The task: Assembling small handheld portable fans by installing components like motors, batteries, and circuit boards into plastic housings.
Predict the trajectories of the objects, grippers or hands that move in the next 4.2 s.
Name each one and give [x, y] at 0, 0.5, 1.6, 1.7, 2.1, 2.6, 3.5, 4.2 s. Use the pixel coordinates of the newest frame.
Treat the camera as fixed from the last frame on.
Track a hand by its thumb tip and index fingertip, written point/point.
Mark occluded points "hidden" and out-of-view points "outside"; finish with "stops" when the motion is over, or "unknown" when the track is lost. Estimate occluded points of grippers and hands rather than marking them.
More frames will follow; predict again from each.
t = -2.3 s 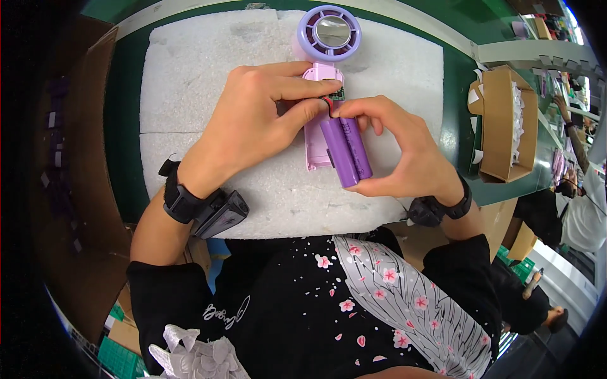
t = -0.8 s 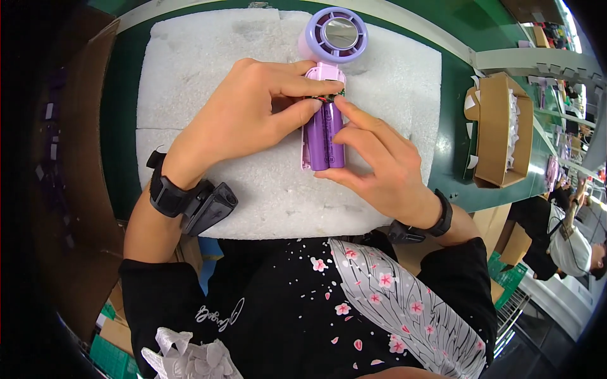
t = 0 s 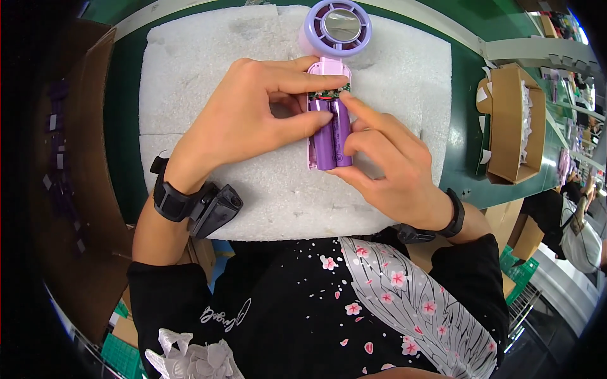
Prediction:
purple handheld fan with open handle: [331, 72] [338, 72] [337, 90] [339, 91] [360, 77] outside outside hidden
purple battery pack: [330, 134] [331, 130] [335, 141] [339, 140] [356, 122] outside outside hidden
purple battery pack: hidden hidden hidden hidden hidden hidden [148, 33] [329, 64]
left hand: [317, 114]/[342, 81] [326, 132]/[348, 80] [330, 144]/[343, 96] [327, 139]/[342, 92] [342, 131]/[358, 78] [94, 55]/[86, 62] [126, 13]/[153, 1] [330, 39]/[355, 39]
right hand: [338, 167]/[348, 148] [332, 162]/[346, 111] [338, 129]/[343, 120] [344, 138]/[344, 120] [354, 159]/[353, 109] [342, 100]/[340, 81] [334, 86]/[334, 88] [332, 81]/[329, 83]

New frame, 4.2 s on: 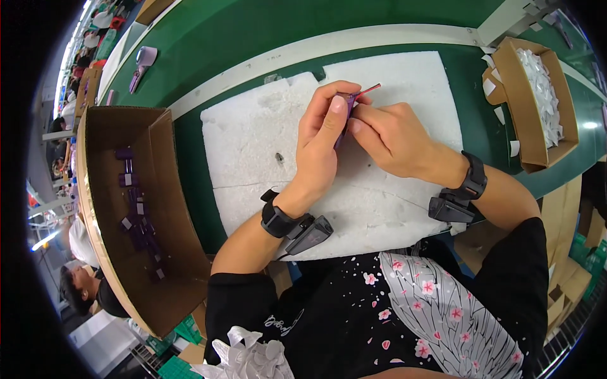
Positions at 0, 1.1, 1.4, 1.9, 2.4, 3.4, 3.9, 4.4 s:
purple battery pack: [344, 116] [341, 119] [342, 109] [351, 116] [311, 90] [355, 94] [360, 97] [363, 100]
left hand: [337, 98]/[359, 88] [329, 97]/[356, 82] [337, 101]/[353, 84] [362, 116]/[364, 88] [303, 89]/[306, 58] [338, 108]/[349, 75] [342, 110]/[357, 78] [342, 114]/[358, 82]
right hand: [355, 125]/[355, 126] [353, 130]/[351, 127] [353, 129]/[353, 127] [366, 128]/[368, 132] [373, 106]/[377, 117] [392, 99]/[387, 80] [398, 92]/[396, 85] [400, 93]/[399, 89]

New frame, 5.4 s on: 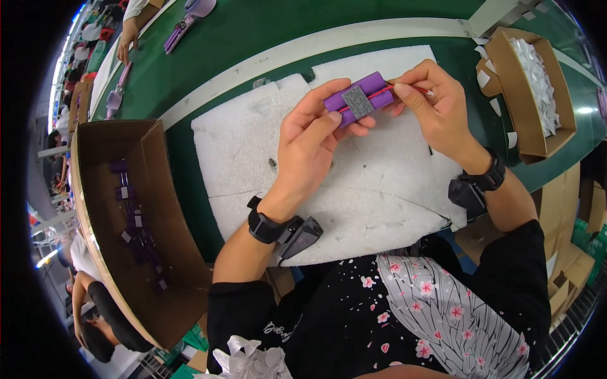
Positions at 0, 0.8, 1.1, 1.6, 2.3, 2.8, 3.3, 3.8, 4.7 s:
purple battery pack: [358, 99] [356, 104] [364, 110] [379, 118] [391, 127] [389, 127] [390, 126] [390, 123] [356, 93]
left hand: [334, 115]/[348, 80] [336, 116]/[349, 89] [351, 123]/[358, 96] [366, 135]/[372, 96] [379, 148]/[384, 106] [375, 146]/[383, 105] [376, 146]/[382, 104] [377, 145]/[381, 102] [336, 113]/[342, 77]
right hand: [397, 86]/[396, 83] [393, 100]/[393, 96] [397, 96]/[396, 92] [403, 101]/[404, 94] [408, 105]/[409, 98] [406, 108]/[408, 99] [404, 105]/[404, 96] [405, 101]/[406, 91] [393, 82]/[392, 80]

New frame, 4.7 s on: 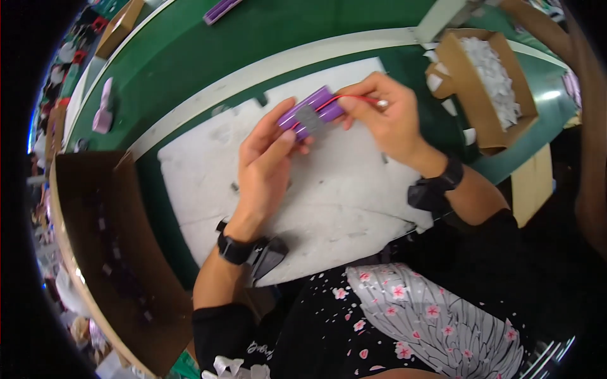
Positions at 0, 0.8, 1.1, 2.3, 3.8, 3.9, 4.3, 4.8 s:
purple battery pack: [310, 114] [308, 115] [307, 118] [312, 122] [388, 110] [378, 121] [356, 135] [362, 145]
purple handheld fan with open handle: [103, 109] [103, 109] [103, 109] [103, 109] [210, 70] [248, 113] [312, 148] [319, 142]
small green circuit board: hidden hidden hidden hidden hidden [270, 119] [309, 161] [308, 154]
left hand: [292, 135]/[296, 99] [290, 135]/[291, 103] [288, 134]/[290, 104] [301, 140]/[300, 115] [179, 73]/[186, 52] [217, 89]/[224, 63] [290, 109]/[285, 90] [312, 167]/[310, 149]
right hand: [345, 99]/[344, 96] [342, 106]/[343, 107] [343, 111]/[345, 112] [338, 113]/[335, 104] [349, 116]/[361, 94] [345, 134]/[356, 109] [334, 152]/[341, 131] [339, 150]/[341, 137]

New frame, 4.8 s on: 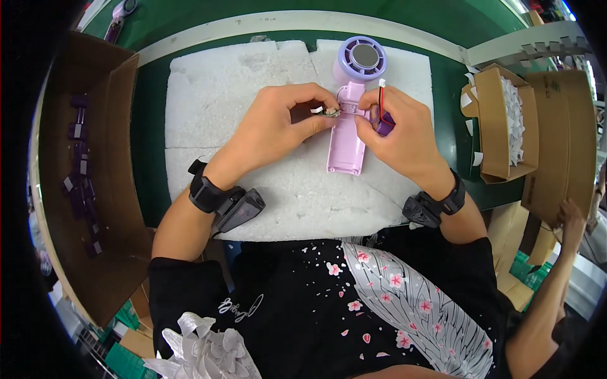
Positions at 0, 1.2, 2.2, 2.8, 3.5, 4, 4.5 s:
purple battery pack: [383, 121] [375, 142] [394, 138] [390, 143] [384, 145] [385, 142] [387, 141]
purple handheld fan with open handle: [354, 99] [354, 101] [353, 112] stops
small green circuit board: [328, 112] [334, 124] [329, 126] [333, 120] [340, 116] [349, 119] [354, 120]
left hand: [329, 125]/[332, 108] [326, 138]/[341, 125] [335, 143]/[341, 128] [326, 149]/[335, 122] [328, 135]/[340, 110] [329, 131]/[346, 105] [332, 132]/[343, 112]
right hand: [359, 119]/[367, 107] [352, 132]/[353, 123] [357, 138]/[357, 127] [357, 145]/[355, 135] [355, 141]/[356, 136] [354, 130]/[353, 105] [354, 133]/[360, 103]

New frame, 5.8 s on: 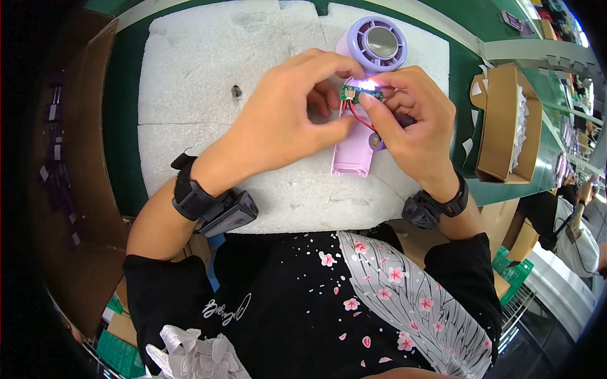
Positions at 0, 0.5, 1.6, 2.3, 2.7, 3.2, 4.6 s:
purple battery pack: [392, 131] [398, 131] [396, 133] [392, 141] [389, 129] [392, 133] [341, 124]
purple handheld fan with open handle: [364, 86] [362, 87] [361, 86] [359, 89] [341, 64] [334, 61] [337, 59]
small green circuit board: [362, 94] [364, 100] [361, 104] [356, 112] [340, 82] [334, 77] [347, 78]
left hand: [339, 110]/[358, 75] [334, 117]/[361, 79] [335, 104]/[364, 80] [333, 112]/[364, 102] [322, 95]/[350, 74] [325, 90]/[343, 66] [325, 87]/[350, 69]
right hand: [367, 101]/[373, 83] [373, 107]/[377, 91] [371, 113]/[375, 98] [369, 134]/[379, 112] [372, 148]/[366, 91] [414, 187]/[361, 89] [348, 153]/[358, 130]

